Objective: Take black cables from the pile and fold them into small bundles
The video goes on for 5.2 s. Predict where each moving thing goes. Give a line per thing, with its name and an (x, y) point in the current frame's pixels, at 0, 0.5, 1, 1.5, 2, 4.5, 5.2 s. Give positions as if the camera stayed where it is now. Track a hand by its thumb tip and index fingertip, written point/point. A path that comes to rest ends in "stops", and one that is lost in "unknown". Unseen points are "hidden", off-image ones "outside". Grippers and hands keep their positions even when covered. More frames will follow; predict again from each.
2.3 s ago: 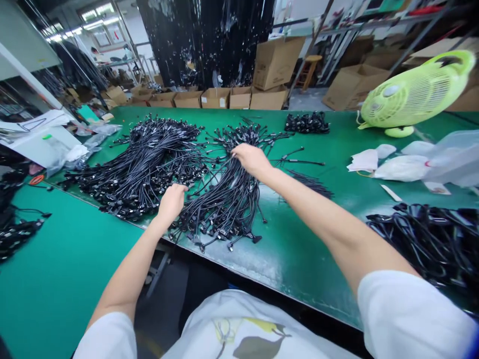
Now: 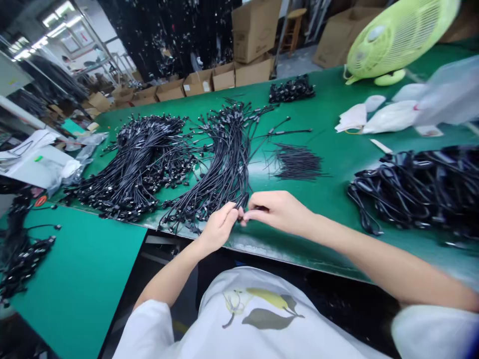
black cable: (244, 207) (242, 198) (249, 201) (248, 207) (258, 227) (249, 228) (263, 212)
left hand: (241, 211)/(246, 219) (229, 191)/(238, 202) (225, 193)/(238, 209) (248, 212)/(248, 227) (254, 214)/(268, 234) (249, 231)/(248, 241) (264, 220)/(264, 215)
right hand: (242, 215)/(253, 220) (255, 189)/(251, 196) (252, 196)/(252, 205) (256, 183)/(246, 191) (263, 178)/(251, 193) unknown

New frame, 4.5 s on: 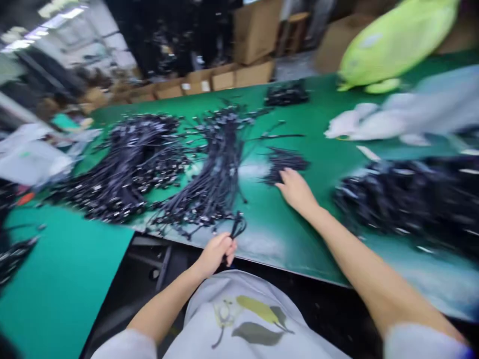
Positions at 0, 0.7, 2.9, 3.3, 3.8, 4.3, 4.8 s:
black cable: (235, 231) (249, 216) (223, 219) (228, 224) (234, 216) (250, 221) (279, 219)
left hand: (233, 234)/(234, 244) (248, 224)/(250, 218) (221, 222)/(218, 206) (230, 233)/(233, 212) (239, 233)/(242, 214) (255, 230)/(251, 236) (281, 248)/(278, 233)

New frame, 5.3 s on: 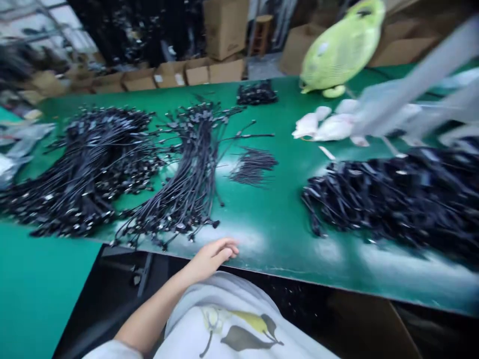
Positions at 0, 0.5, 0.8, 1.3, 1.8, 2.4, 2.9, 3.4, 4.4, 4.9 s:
black cable: hidden hidden hidden hidden hidden (165, 142) (126, 87) (155, 166) (165, 189) (192, 224)
left hand: (230, 250)/(237, 246) (155, 207)/(156, 201) (158, 207)/(162, 206) (104, 213)/(106, 205) (158, 211)/(161, 201) (153, 189)/(148, 171) (10, 151)/(15, 155) (115, 206)/(128, 216) (123, 196)/(134, 195) (169, 219)/(178, 225)

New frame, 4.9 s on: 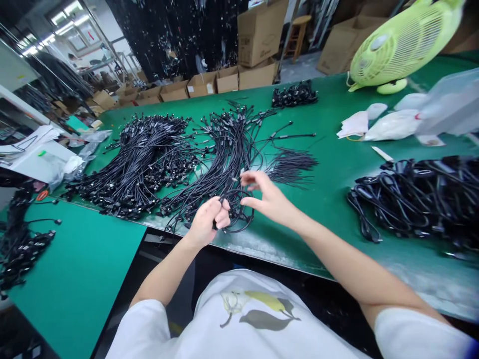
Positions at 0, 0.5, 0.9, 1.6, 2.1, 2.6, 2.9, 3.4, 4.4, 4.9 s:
black cable: (239, 207) (246, 213) (245, 209) (255, 222) (259, 226) (259, 222) (256, 224) (258, 224) (251, 227) (250, 246)
left hand: (222, 200)/(227, 208) (229, 203)/(236, 219) (241, 213)/(245, 219) (264, 225)/(265, 235) (259, 241)/(261, 220) (251, 231)/(246, 223) (262, 234)/(261, 221) (264, 220)/(265, 232) (261, 224)/(256, 235) (256, 241)/(255, 256)
right hand: (239, 199)/(241, 189) (246, 191)/(244, 200) (237, 189)/(241, 189) (249, 183)/(245, 192) (257, 185)/(254, 194) (263, 183)/(257, 191) (257, 185)/(252, 194) (254, 189)/(251, 195) (249, 239)/(243, 219) (262, 244)/(264, 244)

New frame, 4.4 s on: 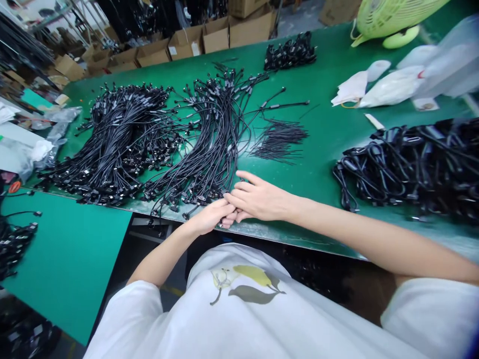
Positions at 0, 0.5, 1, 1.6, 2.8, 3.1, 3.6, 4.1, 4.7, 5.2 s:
black cable: (234, 207) (232, 226) (242, 226) (242, 221) (240, 195) (244, 204) (242, 179) (249, 207) (247, 190) (291, 121)
left hand: (242, 204)/(238, 215) (236, 221)/(236, 235) (247, 230)/(240, 240) (246, 226)/(243, 233) (243, 207)/(243, 210) (217, 193)/(219, 190) (152, 172)/(151, 172) (203, 188)/(205, 194) (174, 182)/(175, 191) (199, 193)/(206, 197)
right hand: (231, 219)/(227, 200) (243, 223)/(246, 222) (243, 228)/(252, 227) (246, 222)/(254, 221) (244, 190)/(254, 201) (273, 171)/(269, 182) (311, 183)/(303, 184) (287, 171)/(285, 175) (272, 215)/(244, 223) unknown

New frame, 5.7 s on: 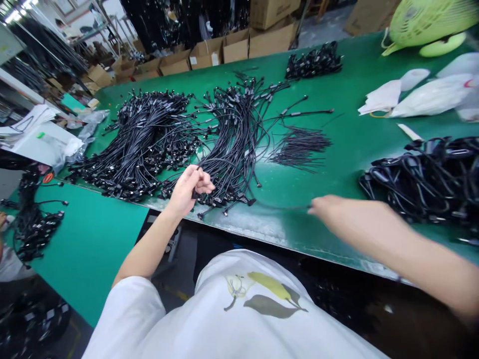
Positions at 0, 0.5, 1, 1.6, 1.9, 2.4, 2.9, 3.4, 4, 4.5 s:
black cable: (262, 204) (268, 160) (271, 212) (258, 232) (269, 208) (267, 177) (270, 175) (271, 168) (261, 162) (263, 205)
left hand: (206, 172)/(206, 180) (172, 168)/(177, 169) (216, 185)/(215, 190) (234, 192)/(235, 166) (254, 230)/(261, 230) (201, 192)/(213, 195) (227, 198)/(227, 203) (229, 203)/(232, 206) (199, 174)/(212, 175) (260, 216)/(261, 225)
right hand: (301, 222)/(306, 227) (337, 158)/(338, 166) (276, 218)/(283, 225) (274, 229)/(275, 236) (269, 205)/(279, 208) (302, 175)/(295, 169) (313, 181)/(304, 171) (307, 175)/(298, 167) (316, 172)/(302, 162) (266, 207)/(268, 207)

